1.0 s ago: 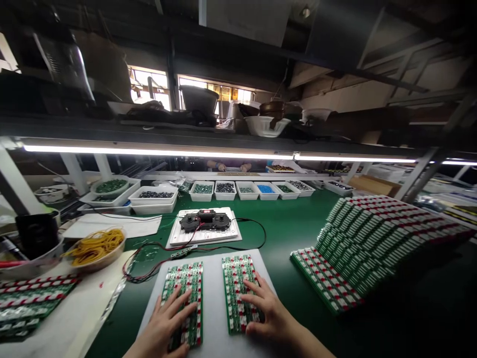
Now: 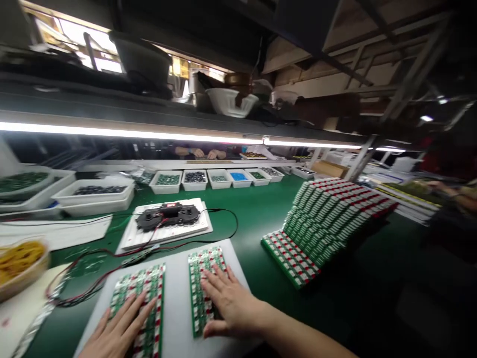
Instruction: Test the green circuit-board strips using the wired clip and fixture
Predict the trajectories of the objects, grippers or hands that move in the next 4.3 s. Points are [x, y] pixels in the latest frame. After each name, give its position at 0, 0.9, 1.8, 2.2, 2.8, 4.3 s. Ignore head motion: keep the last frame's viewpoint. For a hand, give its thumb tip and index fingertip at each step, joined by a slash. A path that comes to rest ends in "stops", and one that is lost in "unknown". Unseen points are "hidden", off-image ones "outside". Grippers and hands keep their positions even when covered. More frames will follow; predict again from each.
green circuit-board panel with red and white parts: [136, 308] [129, 315] stops
small wired test clip: [139, 258] [207, 240] [217, 246] stops
right hand: [199, 343]/[198, 282] [209, 255]/[209, 231] [224, 245]/[217, 244] [224, 246]/[218, 247] [221, 241]/[219, 248] [221, 240]/[219, 247]

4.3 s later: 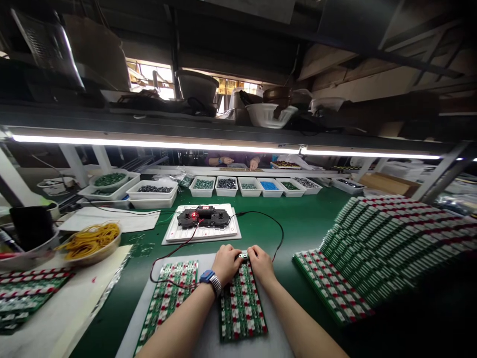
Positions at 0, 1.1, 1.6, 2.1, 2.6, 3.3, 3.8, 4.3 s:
small wired test clip: [244, 256] [246, 261] [245, 261] [244, 262] [245, 261] [245, 262] [246, 259] [247, 268]
left hand: [242, 256]/[242, 254] [243, 264]/[245, 262] [244, 263]/[244, 262] [243, 263]/[244, 260] [242, 263]/[244, 259] [243, 263]/[243, 260] [242, 264]/[245, 260] [244, 272]/[246, 266]
right hand: [250, 248]/[247, 256] [251, 257]/[250, 263] [250, 255]/[249, 261] [246, 256]/[248, 261] [250, 254]/[250, 262] [250, 256]/[250, 263] [251, 257]/[250, 262] [252, 267]/[254, 271]

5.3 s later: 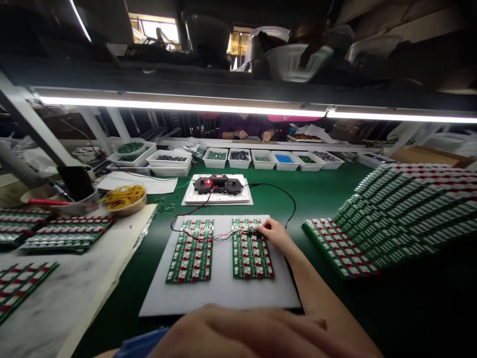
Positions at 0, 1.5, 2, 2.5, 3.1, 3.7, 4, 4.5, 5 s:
right hand: [257, 227]/[263, 231] [259, 226]/[263, 231] [262, 227]/[263, 231] [262, 227]/[262, 230] [265, 234]/[265, 237] [264, 234]/[266, 238] stops

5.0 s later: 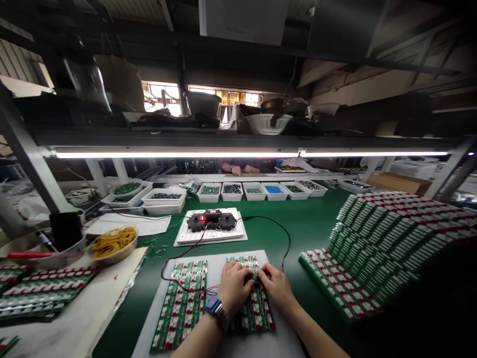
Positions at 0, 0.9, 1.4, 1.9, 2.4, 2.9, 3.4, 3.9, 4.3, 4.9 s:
small wired test clip: [253, 275] [255, 276] [257, 282] [257, 284] [254, 281] [258, 281] [257, 283] [259, 284] [261, 294] [256, 293]
left hand: [252, 279]/[254, 276] [253, 280]/[254, 276] [255, 289]/[257, 284] [255, 289]/[258, 287] [253, 288]/[257, 285] [253, 288]/[257, 284] [254, 289]/[257, 285] [254, 288]/[257, 286] [255, 299]/[260, 295] [256, 298]/[259, 298]
right hand: [258, 269]/[261, 278] [260, 271]/[262, 278] [262, 280]/[264, 284] [262, 282]/[266, 285] [256, 279]/[263, 283] [260, 278]/[264, 284] [261, 278]/[265, 285] [263, 280]/[265, 285] [266, 293]/[268, 295] [260, 291]/[267, 292]

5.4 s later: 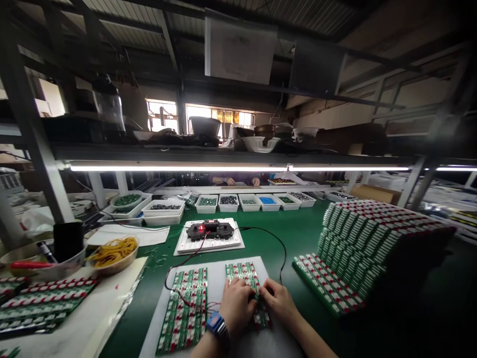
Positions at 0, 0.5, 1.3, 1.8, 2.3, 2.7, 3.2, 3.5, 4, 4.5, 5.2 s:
small wired test clip: [256, 294] [258, 297] [261, 298] [260, 308] [261, 306] [257, 305] [258, 305] [260, 308] [260, 308] [264, 318] [263, 319]
left hand: [254, 303]/[257, 299] [255, 302]/[258, 299] [257, 302]/[260, 300] [257, 312]/[259, 313] [257, 313]/[259, 314] [256, 313]/[259, 309] [257, 314]/[260, 309] [257, 312]/[259, 308] [257, 313]/[259, 308] [261, 324]/[263, 320] [261, 326]/[264, 321]
right hand: [259, 287]/[265, 297] [261, 288]/[265, 298] [264, 291]/[266, 299] [265, 303]/[269, 308] [262, 301]/[268, 307] [258, 296]/[267, 306] [261, 297]/[268, 306] [263, 300]/[267, 308] [265, 300]/[267, 308] [270, 313]/[269, 318] [267, 311]/[271, 320]

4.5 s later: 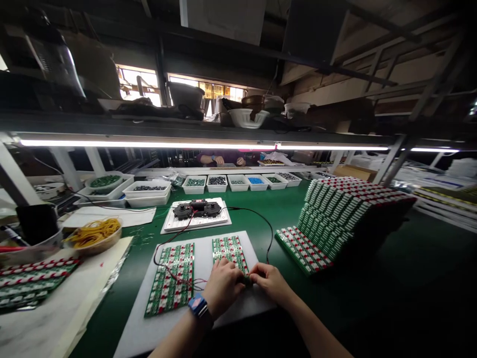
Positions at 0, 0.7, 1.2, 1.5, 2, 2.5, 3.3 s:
small wired test clip: [246, 279] [245, 281] [244, 279] [245, 277] [246, 279] [247, 276] [235, 283]
left hand: [243, 285]/[245, 281] [243, 286]/[246, 282] [241, 288]/[248, 283] [241, 290]/[248, 280] [241, 288]/[245, 282] [241, 283]/[244, 279] [229, 289]/[236, 281]
right hand: [251, 275]/[250, 280] [249, 274]/[253, 281] [246, 271]/[252, 281] [247, 270]/[252, 281] [249, 273]/[252, 281] [249, 269]/[251, 277] [241, 279]/[238, 281]

